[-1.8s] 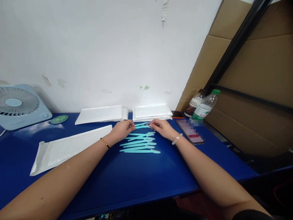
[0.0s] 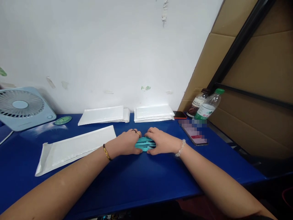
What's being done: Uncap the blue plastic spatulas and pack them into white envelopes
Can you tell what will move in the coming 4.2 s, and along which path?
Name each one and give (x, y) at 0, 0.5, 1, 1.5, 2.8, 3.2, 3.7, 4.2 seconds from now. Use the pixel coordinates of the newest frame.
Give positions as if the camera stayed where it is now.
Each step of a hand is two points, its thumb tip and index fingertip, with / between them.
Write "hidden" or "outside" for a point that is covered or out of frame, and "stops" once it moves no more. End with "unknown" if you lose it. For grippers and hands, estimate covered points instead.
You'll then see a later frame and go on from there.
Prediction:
white padded envelope: (76, 149) (76, 149) (76, 149) (89, 143) (126, 130) (128, 129) (132, 132) (132, 131)
bunch of blue plastic spatulas: (145, 144) (145, 146) (140, 131) (145, 126) (153, 129) (153, 129) (150, 128) (150, 128)
left hand: (140, 152)/(141, 140) (141, 151)/(141, 147) (125, 110)/(134, 107) (102, 135)/(104, 127) (127, 137)/(135, 121) (129, 135)/(136, 122) (132, 142)/(141, 123) (132, 138)/(142, 123)
right hand: (149, 154)/(145, 139) (148, 150)/(146, 143) (149, 137)/(147, 134) (151, 131)/(151, 131) (163, 132)/(160, 130) (164, 130)/(160, 129) (159, 128)/(156, 127) (157, 125)/(154, 124)

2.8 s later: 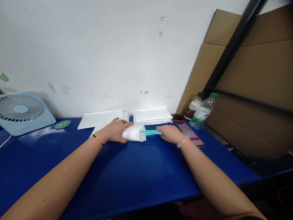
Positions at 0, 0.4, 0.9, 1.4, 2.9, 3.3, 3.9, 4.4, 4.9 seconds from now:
white padded envelope: (126, 133) (128, 132) (132, 135) (132, 134) (132, 135) (124, 126) (134, 116) (120, 112) (104, 114)
bunch of blue plastic spatulas: (152, 132) (152, 132) (149, 131) (149, 131) (148, 131) (151, 111) hidden hidden hidden
left hand: (127, 140)/(135, 124) (129, 138)/(136, 125) (132, 144)/(141, 126) (132, 141)/(142, 126) (136, 144)/(144, 129) (131, 129)/(135, 112) (135, 125)/(141, 115) (127, 124)/(131, 114) (89, 115)/(85, 114)
right hand: (162, 134)/(159, 133) (163, 132)/(159, 132) (158, 130)/(155, 129) (156, 128)/(154, 127) (151, 130)/(143, 128) (148, 120)/(141, 108) (136, 86)/(137, 94) (141, 96)/(151, 105) (120, 111)/(122, 110)

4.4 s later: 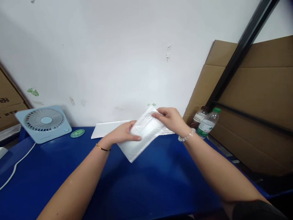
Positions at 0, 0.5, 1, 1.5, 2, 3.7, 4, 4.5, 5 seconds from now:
white padded envelope: (142, 133) (116, 126) stops
white padded envelope: (167, 130) (167, 130) (156, 122) (161, 123) (154, 150) (102, 130) (119, 143) (96, 163) (96, 163)
bunch of blue plastic spatulas: hidden hidden hidden hidden hidden (145, 154) (147, 158) (150, 159) (150, 158)
left hand: (141, 139)/(142, 128) (101, 125)/(97, 124) (100, 124)/(96, 122) (139, 128)/(136, 110) (127, 153)/(133, 145) (77, 128)/(78, 111) (99, 156)/(107, 137) (141, 146)/(143, 144) (140, 151)/(139, 151)
right hand: (154, 114)/(161, 122) (129, 122)/(131, 121) (167, 132)/(159, 121) (172, 125)/(168, 123) (160, 163)/(154, 137) (156, 159)/(150, 148) (158, 161)/(151, 154) (162, 161)/(158, 156) (159, 153)/(156, 152)

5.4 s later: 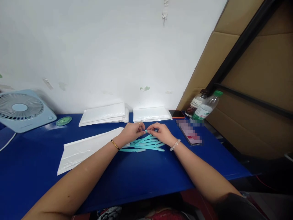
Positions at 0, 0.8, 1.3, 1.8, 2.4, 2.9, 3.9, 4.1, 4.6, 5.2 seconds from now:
blue plastic spatula: (145, 131) (143, 126) (144, 124) stops
left hand: (144, 132)/(143, 131) (138, 130)/(139, 127) (141, 130)/(141, 133) (139, 131)/(139, 131) (144, 134)/(142, 136) (139, 131)/(141, 126) (139, 130)/(142, 126) (143, 132)/(144, 130) (139, 130)/(138, 133) (139, 144)/(136, 144)
right hand: (148, 131)/(147, 130) (154, 132)/(153, 130) (151, 129)/(153, 130) (155, 128)/(156, 129) (152, 133)/(153, 134) (152, 137)/(154, 136) (158, 144)/(159, 141) (156, 141)/(158, 140) (159, 131)/(161, 132) (147, 141)/(148, 141)

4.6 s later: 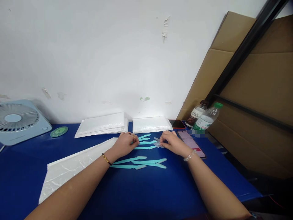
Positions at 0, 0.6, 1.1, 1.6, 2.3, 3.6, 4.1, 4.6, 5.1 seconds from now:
blue plastic spatula: (129, 167) (129, 167) (129, 167) (129, 167) (129, 167) (144, 154) (143, 141) (145, 143) (146, 143)
blue plastic spatula: (151, 164) (151, 164) (151, 164) (151, 164) (154, 171) (146, 148) stops
left hand: (139, 142)/(138, 146) (139, 159)/(136, 159) (138, 142)/(136, 141) (146, 148)/(145, 147) (142, 144)/(141, 144) (139, 154)/(138, 157) (144, 143)/(143, 148) (144, 142)/(143, 150) (145, 144)/(144, 152)
right hand: (160, 144)/(162, 145) (148, 155)/(149, 155) (158, 141)/(158, 140) (158, 157)/(159, 157) (167, 179)/(165, 170) (150, 155)/(149, 154) (162, 135)/(160, 134) (156, 138)/(155, 138) (154, 142)/(154, 142)

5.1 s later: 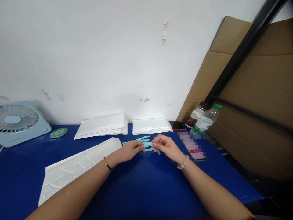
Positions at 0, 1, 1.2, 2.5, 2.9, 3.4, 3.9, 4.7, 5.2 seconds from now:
blue plastic spatula: (146, 145) (148, 158) (143, 163) stops
blue plastic spatula: (147, 150) (147, 150) (148, 149) (147, 152) (148, 155) (143, 159) stops
blue plastic spatula: hidden hidden hidden hidden hidden (145, 146) (147, 149) (147, 150) (148, 152)
left hand: (145, 146)/(144, 153) (149, 162)/(145, 165) (145, 156)/(144, 153) (141, 151)/(138, 154) (143, 154)/(140, 158) (139, 147)/(138, 147) (142, 149)/(138, 153) (141, 150)/(138, 154) (143, 152)/(140, 156)
right hand: (154, 144)/(154, 143) (157, 148)/(158, 149) (158, 152)/(160, 150) (160, 150)/(158, 152) (158, 155)/(156, 157) (157, 149)/(157, 150) (159, 149)/(158, 152) (160, 148)/(161, 152) (157, 151)/(157, 154)

